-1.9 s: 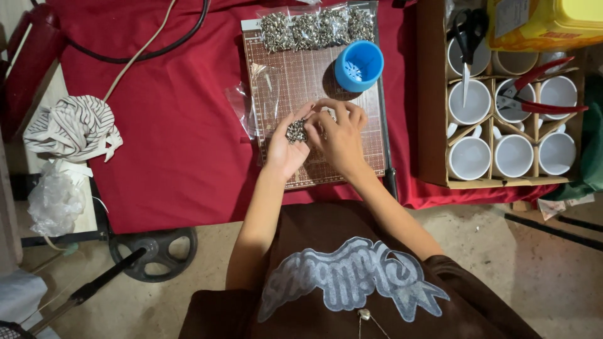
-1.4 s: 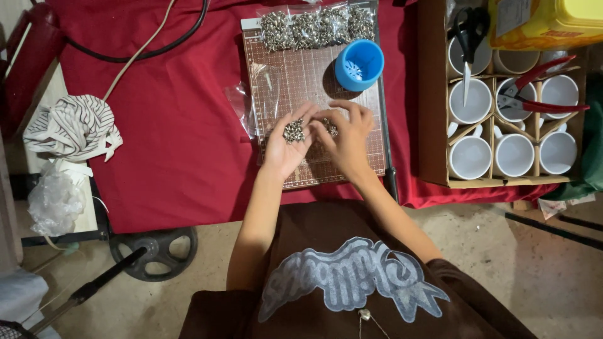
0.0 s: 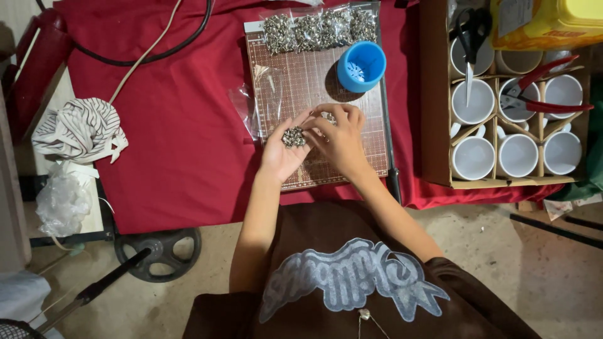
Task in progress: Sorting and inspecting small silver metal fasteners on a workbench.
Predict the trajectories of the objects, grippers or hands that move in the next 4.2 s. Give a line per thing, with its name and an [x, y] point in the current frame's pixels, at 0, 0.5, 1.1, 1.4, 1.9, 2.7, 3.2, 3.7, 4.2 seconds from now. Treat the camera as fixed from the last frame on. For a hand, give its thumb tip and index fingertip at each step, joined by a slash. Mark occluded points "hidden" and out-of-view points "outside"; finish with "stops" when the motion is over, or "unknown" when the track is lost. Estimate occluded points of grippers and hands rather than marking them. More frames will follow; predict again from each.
left hand: [289, 119]/[308, 111] [286, 112]/[306, 100] [285, 113]/[304, 99] [284, 113]/[304, 99] [285, 114]/[305, 99] [280, 113]/[299, 99] [285, 114]/[305, 101] stops
right hand: [307, 134]/[309, 125] [321, 137]/[324, 129] [322, 138]/[326, 133] [323, 139]/[328, 131] [309, 140]/[313, 134] [333, 130]/[336, 126] [313, 137]/[319, 130] [333, 133]/[337, 128] [300, 145]/[300, 136]

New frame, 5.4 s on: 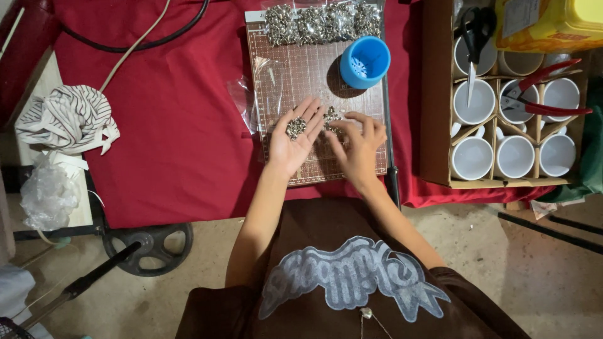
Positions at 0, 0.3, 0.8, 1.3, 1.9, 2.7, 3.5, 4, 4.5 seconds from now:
right hand: [328, 135]/[333, 126] [304, 141]/[305, 135] [330, 134]/[334, 127] [305, 135]/[307, 128] [293, 145]/[298, 137] [297, 144]/[303, 138] [299, 140]/[306, 131] [295, 140]/[301, 131] [326, 127]/[333, 119]

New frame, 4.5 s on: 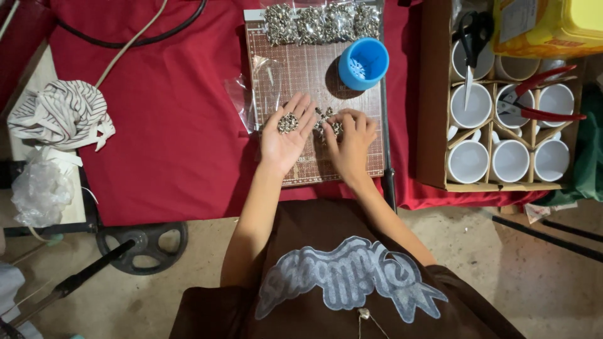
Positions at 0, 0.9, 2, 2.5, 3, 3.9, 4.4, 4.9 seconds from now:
left hand: [281, 107]/[300, 94] [291, 109]/[312, 98] [280, 107]/[300, 96] [279, 105]/[299, 94] [279, 105]/[299, 92] [283, 104]/[305, 91] [291, 106]/[311, 94] [295, 109]/[317, 96]
right hand: [325, 127]/[333, 120] [301, 132]/[304, 124] [335, 116]/[337, 115] [337, 115]/[337, 117] [348, 115]/[345, 118] [331, 120]/[334, 114] [313, 124]/[317, 117] [314, 126]/[318, 117]

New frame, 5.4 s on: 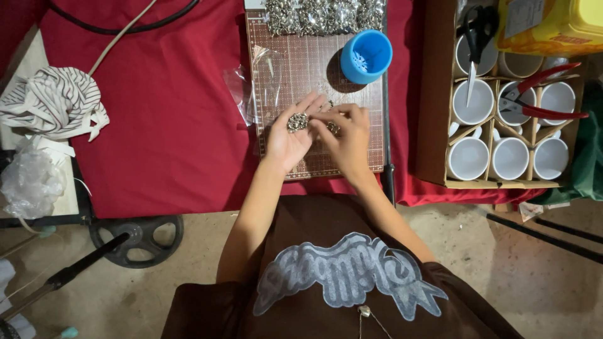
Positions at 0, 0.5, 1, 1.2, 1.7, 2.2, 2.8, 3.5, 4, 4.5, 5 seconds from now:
right hand: [315, 124]/[317, 114] [313, 127]/[315, 120] [330, 131]/[333, 123] [313, 125]/[317, 113] [306, 127]/[312, 116] [338, 124]/[338, 119] [309, 128]/[310, 117] [315, 125]/[317, 113] [317, 121]/[322, 112] [306, 135]/[312, 121] [305, 136]/[309, 122]

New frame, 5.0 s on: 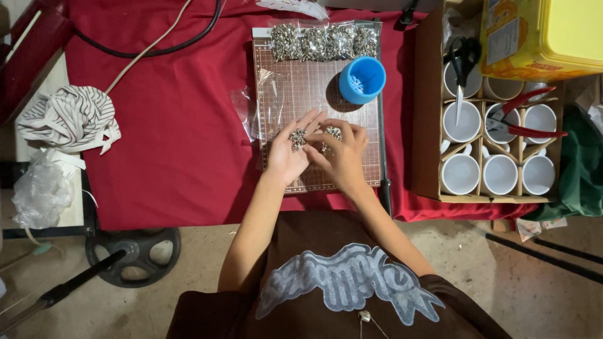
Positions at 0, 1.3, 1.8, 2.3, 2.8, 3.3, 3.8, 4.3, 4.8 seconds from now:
right hand: [307, 151]/[310, 138] [314, 144]/[320, 138] [306, 148]/[310, 138] [335, 142]/[340, 137] [310, 147]/[310, 136] [332, 144]/[337, 138] [317, 142]/[322, 135] [301, 157]/[303, 146] [307, 151]/[308, 145]

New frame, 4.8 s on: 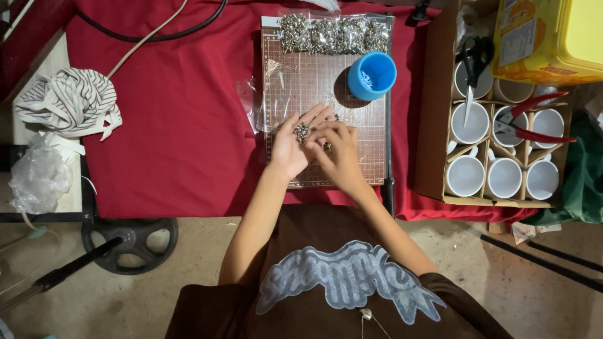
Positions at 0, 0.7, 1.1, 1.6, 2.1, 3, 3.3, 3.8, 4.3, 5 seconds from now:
handful of small silver metal fasteners: [301, 132] [298, 132] [298, 130] [300, 129] [298, 129] [291, 126] [295, 127] [295, 129] [299, 129] [291, 128]
left hand: [296, 112]/[322, 105] [292, 111]/[319, 104] [292, 112]/[319, 104] [290, 110]/[318, 101] [293, 113]/[315, 99] [283, 110]/[306, 95] [288, 111]/[311, 98] [278, 112]/[310, 98] [280, 112]/[316, 100] [284, 112]/[306, 98]
right hand: [311, 147]/[313, 141] [312, 148]/[317, 140] [315, 141]/[320, 138] [299, 147]/[307, 141] [301, 145]/[308, 141] [328, 140]/[333, 131] [296, 145]/[300, 137] [323, 145]/[331, 137] [304, 142]/[311, 138] [386, 115]/[387, 117]

